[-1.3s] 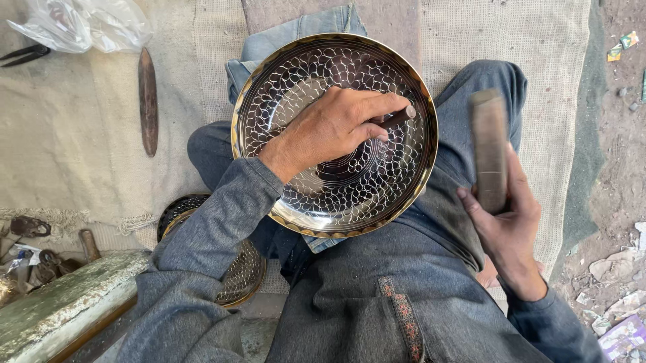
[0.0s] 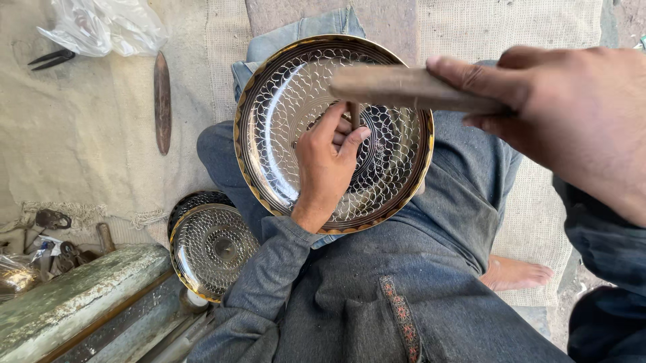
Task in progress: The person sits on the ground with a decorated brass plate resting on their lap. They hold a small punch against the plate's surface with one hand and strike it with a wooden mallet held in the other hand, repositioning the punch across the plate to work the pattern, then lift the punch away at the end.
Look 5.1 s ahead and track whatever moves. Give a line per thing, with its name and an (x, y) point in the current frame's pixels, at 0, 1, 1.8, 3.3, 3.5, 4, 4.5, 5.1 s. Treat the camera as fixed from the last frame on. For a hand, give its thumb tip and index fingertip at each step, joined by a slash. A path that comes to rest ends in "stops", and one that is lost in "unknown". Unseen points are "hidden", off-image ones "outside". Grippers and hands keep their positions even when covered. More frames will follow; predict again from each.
small metal punch: (354, 115) (363, 108) (379, 109) (401, 136) (403, 135) (385, 118) (357, 112) (381, 119)
wooden mallet stick: (424, 89) (443, 67) (475, 92) (493, 182) (507, 180) (476, 121) (434, 97) (477, 106)
left hand: (367, 131)/(356, 103) (372, 127)/(365, 93) (383, 131)/(385, 94) (391, 151)/(420, 128) (393, 148)/(422, 127) (385, 137)/(399, 102) (369, 128)/(361, 103) (383, 139)/(385, 108)
right hand: (466, 128)/(441, 64) (482, 134)/(464, 66) (471, 156)/(500, 74) (462, 215)/(516, 175) (462, 209)/(508, 166) (471, 166)/(501, 111) (467, 143)/(447, 75) (471, 162)/(499, 83)

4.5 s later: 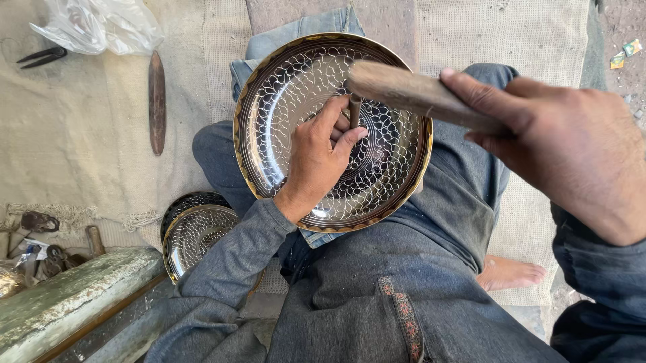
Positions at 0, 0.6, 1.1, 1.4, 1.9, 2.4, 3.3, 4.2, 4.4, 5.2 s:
small metal punch: (354, 113) (378, 119) (394, 131) (397, 148) (395, 162) (384, 134) (379, 136) (390, 131) (282, 36) (205, 145)
wooden mallet stick: (432, 98) (473, 106) (499, 149) (453, 187) (478, 202) (520, 139) (479, 122) (473, 179) (489, 163) (490, 145)
left hand: (366, 129)/(358, 104) (380, 139)/(383, 109) (389, 149)/(407, 120) (385, 153)/(411, 138) (382, 160)/(412, 161) (377, 152)/(394, 126) (378, 154)/(388, 120) (386, 144)/(407, 128) (299, 61)/(284, 30) (209, 132)/(201, 126)
right hand: (463, 143)/(444, 75) (468, 162)/(495, 83) (462, 208)/(500, 145) (455, 228)/(490, 181) (454, 227)/(493, 197) (463, 190)/(487, 152) (461, 180)/(494, 109) (455, 211)/(488, 173) (459, 184)/(485, 160) (466, 160)/(479, 148)

